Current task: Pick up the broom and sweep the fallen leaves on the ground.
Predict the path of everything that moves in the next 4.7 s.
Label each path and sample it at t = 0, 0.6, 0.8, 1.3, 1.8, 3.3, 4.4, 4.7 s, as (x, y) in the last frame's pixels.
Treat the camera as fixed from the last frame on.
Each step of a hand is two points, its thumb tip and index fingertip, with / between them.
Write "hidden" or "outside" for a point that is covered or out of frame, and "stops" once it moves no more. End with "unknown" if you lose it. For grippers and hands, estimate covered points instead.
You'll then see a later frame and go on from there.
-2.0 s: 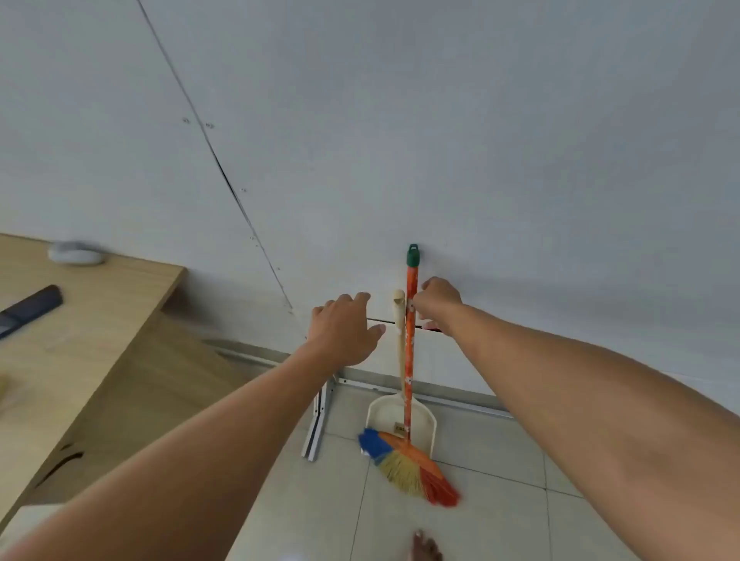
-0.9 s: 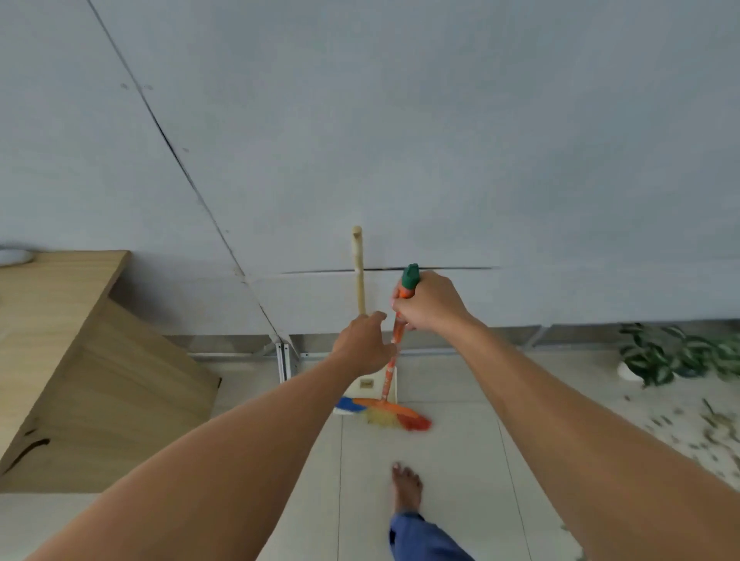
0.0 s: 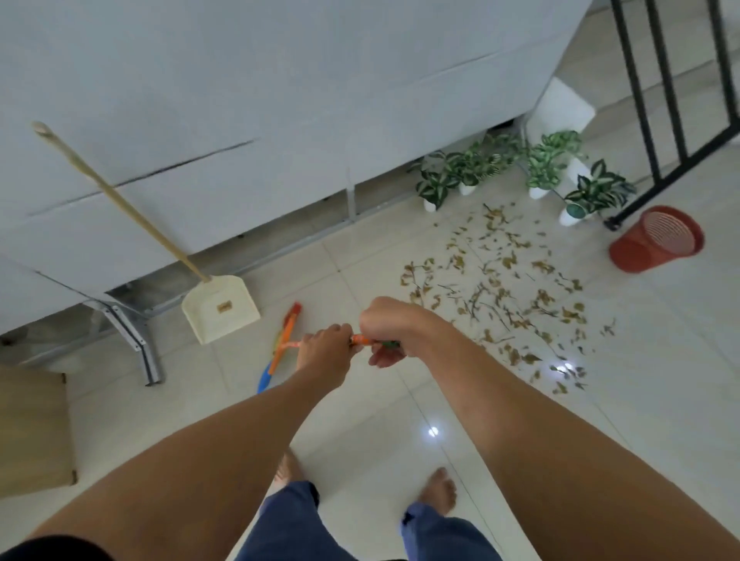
orange broom with multicolored bristles: (310, 345) (424, 345) (438, 330) (462, 325) (530, 304) (563, 276) (514, 215) (564, 207)
dry leaves and twigs: (503, 291) (503, 291) (503, 291) (503, 291) (503, 291) (503, 291) (503, 291) (602, 194)
left hand: (356, 340)/(349, 341) (451, 352)/(443, 349) (458, 337)/(457, 337) (477, 344)/(477, 338) (524, 308)/(519, 309) (533, 287)/(544, 296) (511, 236)/(513, 245) (564, 228)/(568, 235)
right hand: (374, 332)/(366, 345) (505, 348)/(511, 351) (514, 323)/(508, 331) (525, 324)/(536, 336) (579, 275)/(574, 287) (618, 243)/(615, 265) (575, 205)/(569, 208) (636, 185)/(628, 188)

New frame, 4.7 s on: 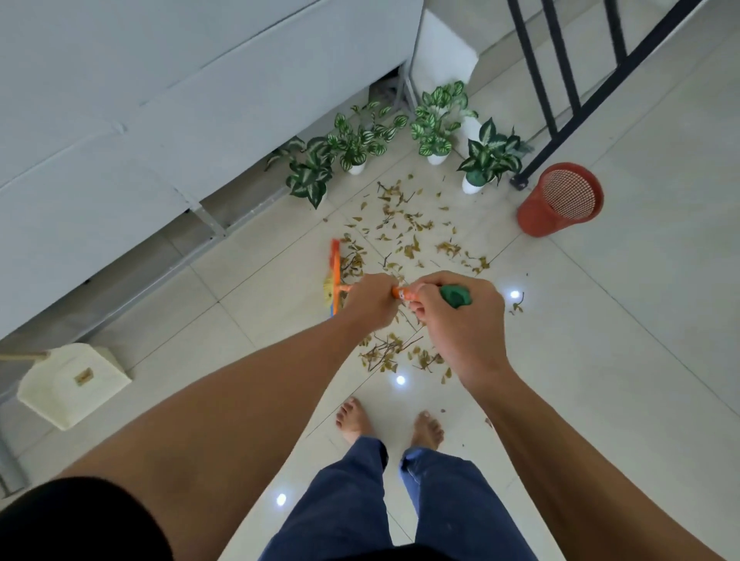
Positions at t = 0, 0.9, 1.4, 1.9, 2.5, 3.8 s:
orange broom with multicolored bristles: (363, 290) (403, 274) (371, 244) (413, 230) (440, 212) (466, 188)
dry leaves and twigs: (407, 268) (458, 260) (464, 254) (449, 236) (457, 242) (478, 232)
left hand: (388, 293)/(389, 306) (419, 287)/(417, 297) (377, 255)/(382, 264) (435, 251)/(431, 259) (457, 238)/(450, 243) (464, 219)/(461, 223)
right hand: (421, 287)/(408, 295) (472, 276)/(462, 278) (431, 238)/(421, 243) (502, 219)/(493, 216) (522, 206)/(513, 201) (526, 193)/(520, 185)

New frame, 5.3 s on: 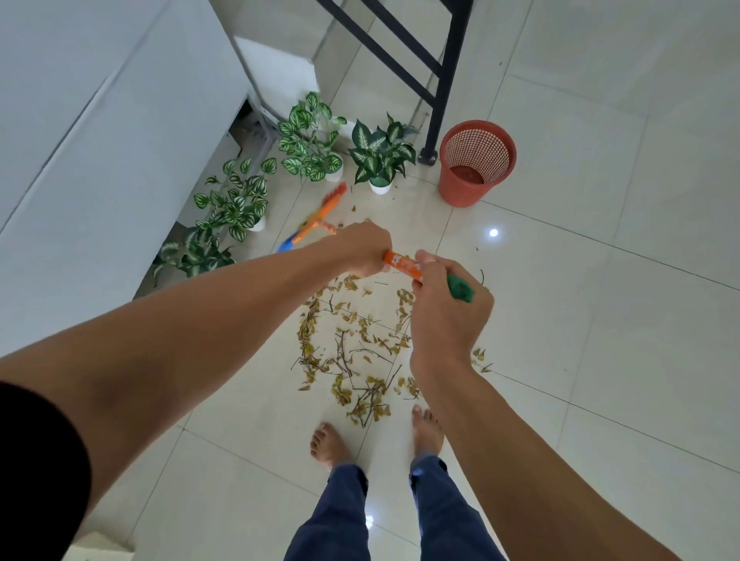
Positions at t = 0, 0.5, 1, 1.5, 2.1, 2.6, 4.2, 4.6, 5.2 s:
orange broom with multicolored bristles: (349, 237) (374, 259) (376, 231) (382, 236) (433, 265) (523, 309) outside outside (734, 388)
dry leaves and twigs: (368, 330) (380, 322) (383, 327) (392, 331) (454, 375) (545, 430) outside outside outside
left hand: (375, 252)/(353, 263) (398, 280)/(390, 288) (396, 250)/(388, 255) (405, 254)/(397, 260) (457, 280)/(448, 290) (538, 319)/(530, 328) unknown
right hand: (423, 260)/(409, 261) (452, 280)/(441, 277) (432, 239)/(422, 233) (452, 246)/(442, 242) (540, 280)/(533, 273) (687, 342)/(682, 341) outside outside outside

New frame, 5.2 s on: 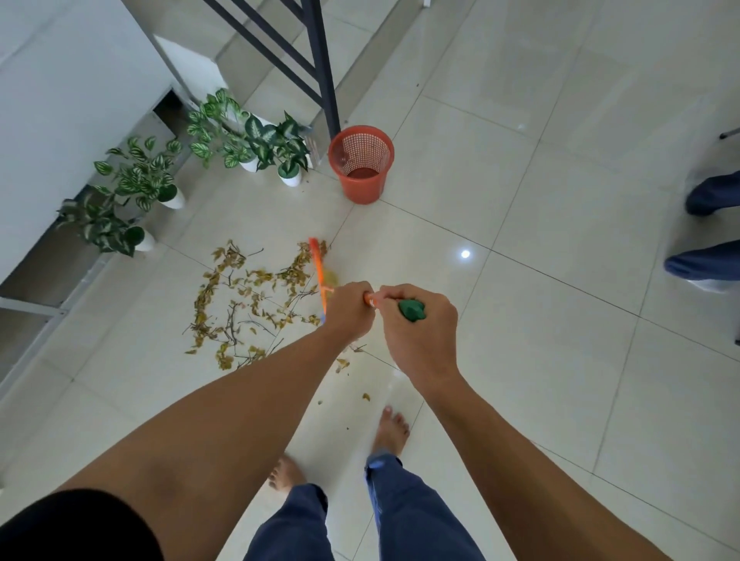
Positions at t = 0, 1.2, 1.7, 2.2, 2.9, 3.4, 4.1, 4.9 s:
orange broom with multicolored bristles: (342, 294) (280, 459) (279, 500) outside outside outside outside (156, 456)
dry leaves and twigs: (254, 303) (223, 335) (234, 340) (240, 355) (241, 360) (233, 357) (233, 357) (184, 347)
left hand: (370, 294)/(371, 303) (332, 454)/(329, 462) (321, 487)/(317, 502) (385, 559)/outside outside outside (187, 540)/(200, 543) (219, 409)/(228, 408)
right hand: (385, 300)/(371, 301) outside/(258, 538) outside outside outside outside outside (179, 432)/(158, 431)

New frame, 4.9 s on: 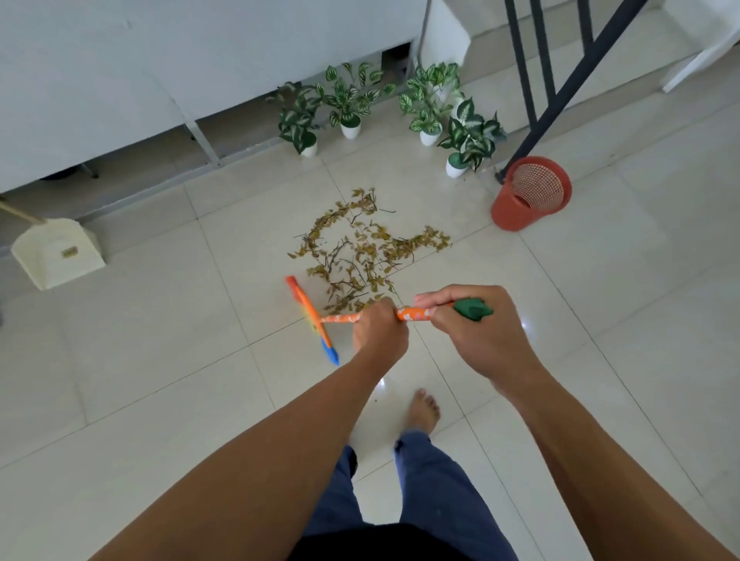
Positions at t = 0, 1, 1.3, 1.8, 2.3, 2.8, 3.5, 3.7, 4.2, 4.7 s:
orange broom with multicolored bristles: (356, 318) (384, 327) (432, 305) (416, 296) (305, 270) (312, 210) (305, 181) (293, 180) (329, 171) (392, 168)
dry leaves and twigs: (360, 251) (428, 237) (438, 233) (434, 225) (390, 207) (343, 167) (328, 142) (336, 153) (360, 151) (417, 140)
left hand: (389, 315)/(395, 319) (401, 330)/(401, 332) (452, 312)/(453, 317) (432, 310)/(438, 314) (337, 286)/(338, 290) (348, 236)/(348, 239) (342, 217)/(341, 220) (318, 212)/(318, 215) (354, 208)/(354, 211) (408, 207)/(407, 211)
right hand: (430, 312)/(416, 302) (468, 315)/(466, 317) (524, 301)/(535, 303) (501, 302)/(505, 301) (398, 281)/(395, 292) (386, 212)/(390, 228) (372, 186)/(376, 209) (347, 197)/(347, 211) (387, 182)/(391, 206) (463, 185)/(464, 204)

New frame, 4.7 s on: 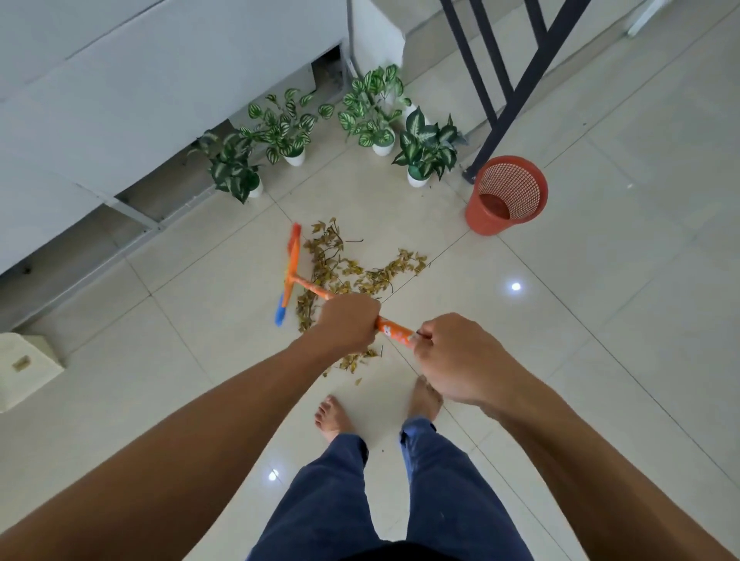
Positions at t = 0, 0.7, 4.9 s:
orange broom with multicolored bristles: (331, 298) (396, 270) (442, 427)
dry leaves and twigs: (349, 287) (425, 287) (349, 484)
left hand: (364, 318)/(363, 324) (406, 305)/(407, 309) unknown
right hand: (418, 338)/(424, 358) (474, 321)/(480, 346) (475, 488)/(476, 451)

